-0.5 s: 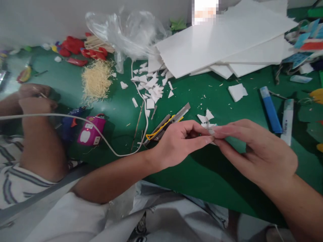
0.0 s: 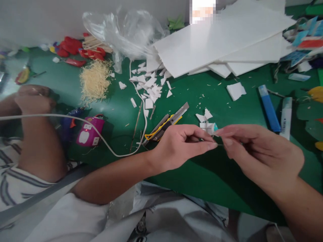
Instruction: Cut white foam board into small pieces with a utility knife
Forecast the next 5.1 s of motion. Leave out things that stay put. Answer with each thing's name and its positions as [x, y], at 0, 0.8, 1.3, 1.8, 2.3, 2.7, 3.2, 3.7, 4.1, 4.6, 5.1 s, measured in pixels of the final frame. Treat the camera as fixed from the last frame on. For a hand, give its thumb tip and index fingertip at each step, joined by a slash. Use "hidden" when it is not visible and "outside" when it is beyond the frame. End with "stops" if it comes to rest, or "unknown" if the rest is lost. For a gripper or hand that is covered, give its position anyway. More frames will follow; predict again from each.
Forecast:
left hand: [218, 145]/[213, 145] [216, 137]/[207, 139] [213, 137]/[206, 140] [220, 139]/[206, 140] [217, 147]/[214, 144] [214, 138]/[207, 139] [213, 140]/[206, 141] [213, 146]/[211, 143] [209, 138]/[206, 140] [205, 131]/[201, 134] [203, 130]/[200, 133]
right hand: [223, 136]/[215, 133] [220, 136]/[207, 139] [220, 135]/[210, 132] [218, 136]/[206, 139] [219, 140]/[207, 140] [215, 138]/[210, 128] [216, 136]/[205, 136] [219, 137]/[208, 138] [220, 136]/[211, 125] [253, 110]/[254, 102] [211, 132]/[219, 127]

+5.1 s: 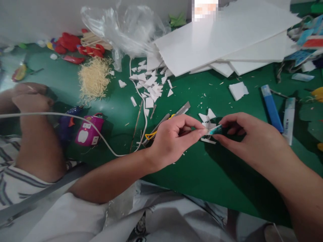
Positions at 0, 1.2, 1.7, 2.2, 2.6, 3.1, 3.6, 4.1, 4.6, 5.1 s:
small white foam piece with teal printed face: [215, 130] [210, 129] [211, 129] [211, 132] [212, 133] [213, 136] [217, 138] [216, 132] [214, 133] [214, 135]
left hand: [205, 131]/[202, 133] [201, 129]/[204, 134] [202, 129]/[205, 134] [203, 130]/[205, 134] [204, 131]/[207, 135] [205, 132]/[208, 136] [209, 136]/[213, 137] [211, 132]/[208, 133] [211, 132]/[208, 133] [213, 133]/[209, 136]
right hand: [213, 132]/[221, 127] [215, 134]/[207, 123] [216, 135]/[206, 125] [215, 136]/[206, 127] [215, 136]/[207, 129] [219, 132]/[206, 131] [223, 136]/[206, 130] [217, 137]/[208, 128] [220, 132]/[214, 132] [221, 131]/[214, 136]

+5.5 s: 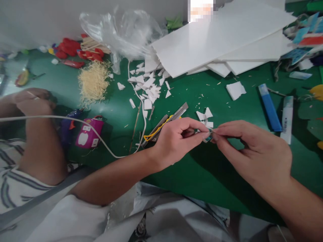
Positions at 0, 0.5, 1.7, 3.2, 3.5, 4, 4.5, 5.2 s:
small white foam piece with teal printed face: [208, 136] [207, 131] [209, 133] [207, 133] [208, 133] [206, 132] [203, 133] [204, 135]
left hand: [208, 134]/[206, 136] [202, 131]/[202, 135] [202, 132]/[203, 135] [203, 132]/[202, 135] [202, 133]/[202, 136] [206, 132]/[201, 134] [210, 137]/[207, 135] [210, 136]/[205, 136]
right hand: [219, 132]/[215, 137] [218, 129]/[210, 129] [216, 133]/[205, 131] [213, 133]/[206, 132] [213, 133]/[206, 131] [213, 132]/[211, 128] [217, 133]/[207, 133] [214, 137]/[207, 135]

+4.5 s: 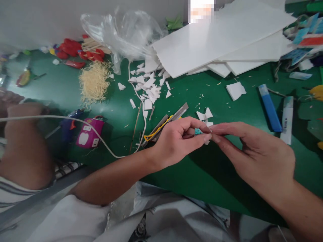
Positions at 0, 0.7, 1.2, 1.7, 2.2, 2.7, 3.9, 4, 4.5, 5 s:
left hand: [211, 137]/[208, 135] [210, 136]/[206, 136] [214, 142]/[207, 138] [214, 142]/[207, 140] [200, 128]/[196, 130] [195, 127]/[194, 130] [197, 132]/[196, 136] [198, 133]/[196, 136] [199, 134]/[197, 136] [201, 135]/[200, 135]
right hand: [217, 133]/[208, 133] [214, 137]/[207, 135] [217, 133]/[209, 135] [217, 136]/[202, 133] [205, 135]/[201, 126] [200, 131]/[198, 129] [210, 131]/[204, 127] [212, 131]/[206, 127] [210, 132]/[203, 133] [211, 132]/[207, 136]

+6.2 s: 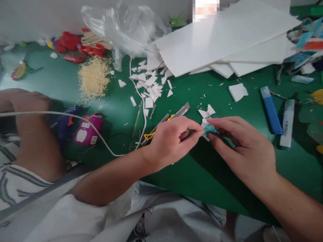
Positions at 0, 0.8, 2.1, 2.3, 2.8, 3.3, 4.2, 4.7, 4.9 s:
small white foam piece with teal printed face: [210, 130] [209, 131] [206, 135] [206, 135] [207, 135] [208, 136] [210, 142] [208, 137] [208, 137]
left hand: [198, 130]/[200, 134] [198, 131]/[200, 136] [200, 131]/[203, 134] [199, 131]/[202, 134] [201, 133]/[203, 133] [198, 133]/[203, 138] [203, 139]/[211, 139] [204, 134]/[206, 135] [205, 134]/[205, 135]
right hand: [212, 134]/[204, 125] [211, 134]/[204, 127] [213, 135]/[206, 131] [213, 134]/[207, 131] [218, 134]/[205, 131] [219, 135]/[203, 131] [222, 139]/[196, 123] [216, 138]/[205, 132] [215, 140]/[206, 132]

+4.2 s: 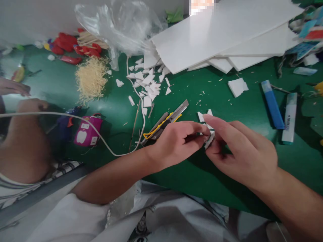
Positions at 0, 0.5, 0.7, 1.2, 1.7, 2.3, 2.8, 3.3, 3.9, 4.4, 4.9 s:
small white foam piece with teal printed face: [209, 139] [207, 135] [207, 134] [208, 130] [207, 130] [209, 129] [208, 132] [211, 130] [207, 132] stops
left hand: [202, 136]/[210, 136] [203, 132]/[205, 132] [204, 132]/[204, 133] [205, 129]/[206, 128] [203, 128]/[202, 128] [202, 128]/[201, 129] [206, 129]/[206, 129] [213, 135]/[209, 133] [207, 132]/[206, 132] stops
right hand: [221, 135]/[194, 121] [216, 135]/[203, 129] [214, 137]/[204, 129] [209, 137]/[207, 123] [211, 136]/[207, 122] [214, 139]/[206, 119] [213, 137]/[204, 120] [213, 137]/[205, 118] [216, 128]/[207, 129] stops

